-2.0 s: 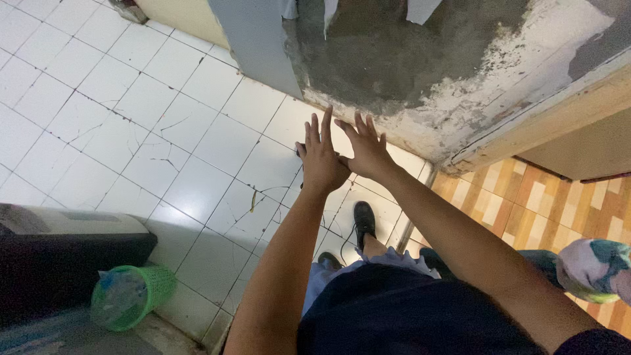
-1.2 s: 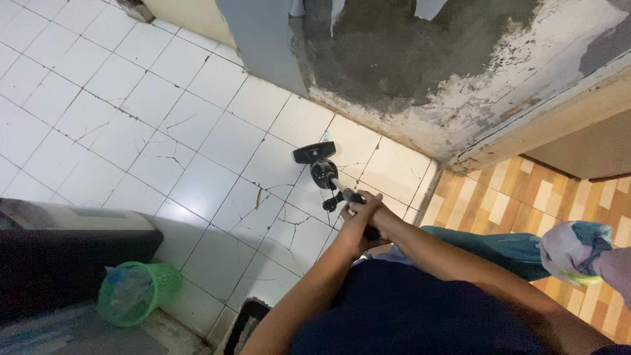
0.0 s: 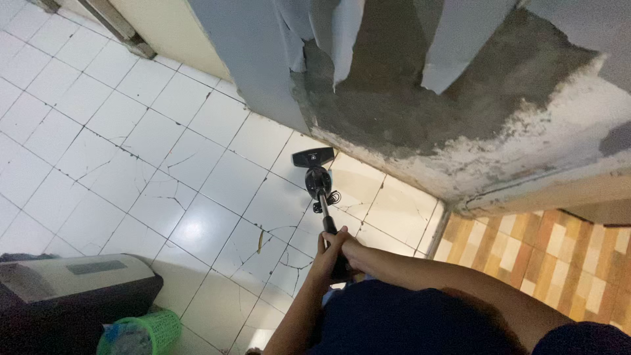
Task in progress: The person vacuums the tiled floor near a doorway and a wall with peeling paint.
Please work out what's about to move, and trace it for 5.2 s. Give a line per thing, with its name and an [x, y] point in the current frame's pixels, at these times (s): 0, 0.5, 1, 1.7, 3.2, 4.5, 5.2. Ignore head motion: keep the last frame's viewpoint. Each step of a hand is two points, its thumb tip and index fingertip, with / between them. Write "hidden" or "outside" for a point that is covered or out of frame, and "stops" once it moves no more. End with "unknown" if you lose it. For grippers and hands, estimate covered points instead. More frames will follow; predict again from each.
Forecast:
black stick vacuum cleaner: [318, 184] [309, 189] [277, 217] [296, 191] [273, 201] [267, 206] [283, 192]
left hand: [343, 232]/[322, 235] [328, 236]/[314, 234] [273, 285]/[265, 266] [283, 247]/[280, 237] [253, 267]/[263, 275] [255, 246]/[257, 235] [281, 229]/[279, 240]
right hand: [324, 233]/[325, 246] [315, 231]/[324, 222] [260, 268]/[266, 272] [279, 244]/[281, 250] [252, 253]/[255, 266] [272, 232]/[279, 230] [289, 218]/[288, 219]

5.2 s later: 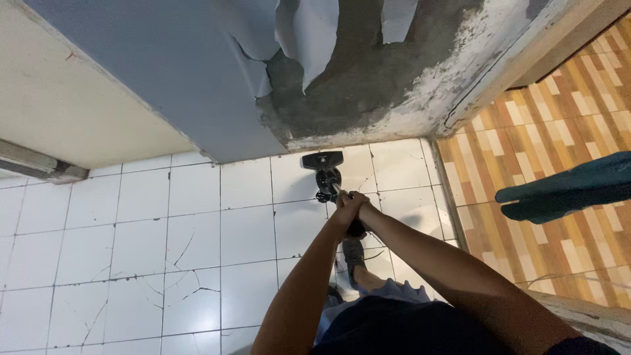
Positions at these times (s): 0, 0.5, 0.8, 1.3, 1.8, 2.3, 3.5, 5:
black stick vacuum cleaner: [329, 180] [334, 201] [336, 203] [339, 189] [339, 189] [336, 205] [337, 211] [335, 200]
left hand: [363, 198]/[362, 211] [375, 229]/[379, 243] [381, 238]/[351, 226] [376, 214]/[370, 220] [383, 213]/[374, 221] [375, 234]/[347, 227] [377, 249]/[348, 243] [373, 235]/[346, 227]
right hand: [342, 200]/[340, 203] [353, 221]/[351, 224] [352, 227]/[352, 225] [347, 210]/[344, 211] [350, 209]/[348, 208] [351, 231]/[348, 225] [353, 245]/[349, 245] [347, 230]/[341, 230]

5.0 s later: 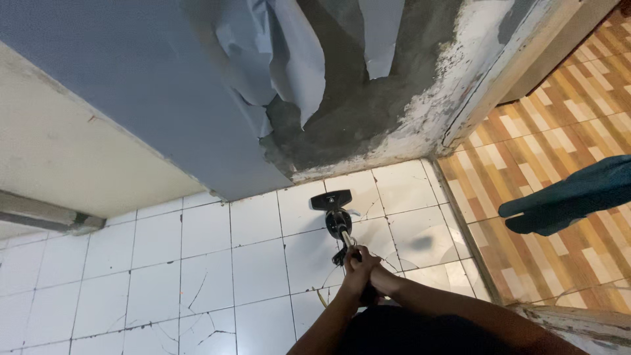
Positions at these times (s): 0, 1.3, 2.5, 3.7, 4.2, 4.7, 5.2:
black stick vacuum cleaner: [339, 224] [334, 232] [327, 210] [319, 213] [319, 195] [311, 209] [285, 241]
left hand: [377, 255]/[352, 249] [368, 257]/[341, 255] [360, 216]/[360, 232] [349, 222]/[336, 225] [345, 215]/[328, 217] [331, 233]/[317, 236] [302, 276]/[299, 286]
right hand: [353, 252]/[348, 253] [348, 262]/[346, 262] [335, 225]/[336, 235] [327, 227]/[331, 236] [329, 222]/[332, 232] [314, 237]/[316, 241] [290, 278]/[296, 274]

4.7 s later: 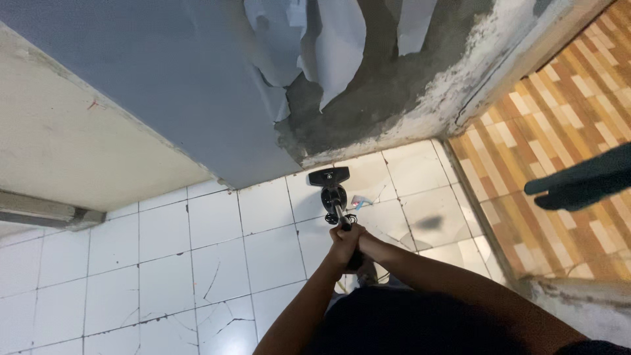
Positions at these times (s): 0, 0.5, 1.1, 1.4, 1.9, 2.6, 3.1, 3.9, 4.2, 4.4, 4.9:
black stick vacuum cleaner: [334, 200] [310, 234] [307, 216] [306, 202] [310, 194] [293, 228] [297, 205] [295, 238] [295, 220] [295, 222] [295, 227]
left hand: [361, 225]/[343, 228] [337, 271]/[329, 280] [333, 243]/[329, 242] [335, 213]/[319, 210] [337, 223]/[322, 219] [325, 249]/[307, 241] [323, 219]/[317, 224] [326, 254]/[309, 248] [325, 245]/[310, 242] [327, 242]/[313, 242] [328, 238]/[310, 236]
right hand: [336, 229]/[338, 233] [314, 272]/[319, 268] [316, 250]/[319, 255] [320, 218]/[320, 226] [321, 225]/[327, 226] unknown

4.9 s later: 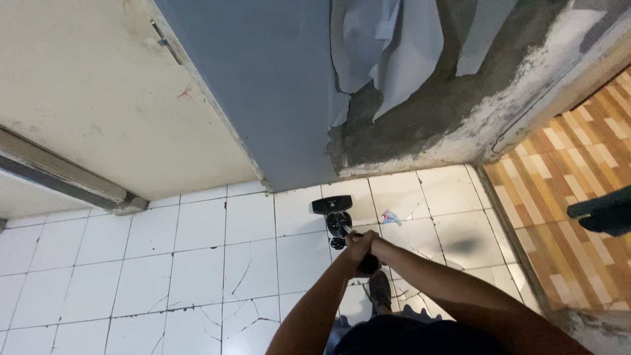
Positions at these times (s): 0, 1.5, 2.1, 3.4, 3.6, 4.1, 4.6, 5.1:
black stick vacuum cleaner: [339, 224] [338, 216] [337, 232] [332, 231] [330, 237] [326, 223] [324, 208] [323, 231]
left hand: [375, 233]/[354, 233] [371, 233]/[358, 236] [370, 251]/[345, 248] [361, 252]/[354, 257] [360, 261]/[340, 261] [354, 247]/[347, 253] [352, 232]/[340, 238] [353, 257]/[336, 260]
right hand: [347, 245]/[348, 246] [343, 248]/[344, 248] [342, 260]/[343, 259] [334, 261]/[335, 260] [333, 266]/[334, 264] [330, 258]/[332, 257] [330, 247]/[332, 246] [329, 263]/[330, 262]

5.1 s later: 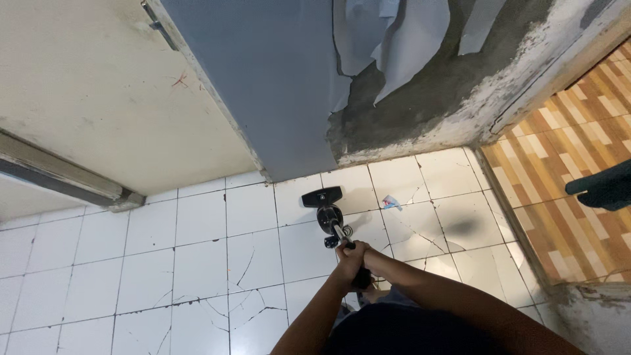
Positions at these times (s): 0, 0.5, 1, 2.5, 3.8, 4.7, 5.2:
black stick vacuum cleaner: [330, 220] [329, 223] [321, 201] [325, 207] [310, 230] [306, 201] [304, 217]
left hand: [364, 244]/[345, 247] [363, 242]/[368, 263] [351, 226]/[344, 235] [352, 233]/[335, 240] [333, 256]/[313, 258] [330, 224]/[315, 227] [328, 244]/[313, 245]
right hand: [337, 251]/[337, 250] [333, 252]/[334, 249] [328, 234]/[330, 231] [330, 238]/[331, 241] [316, 258]/[317, 262] [316, 232]/[312, 236] [311, 245]/[308, 249]

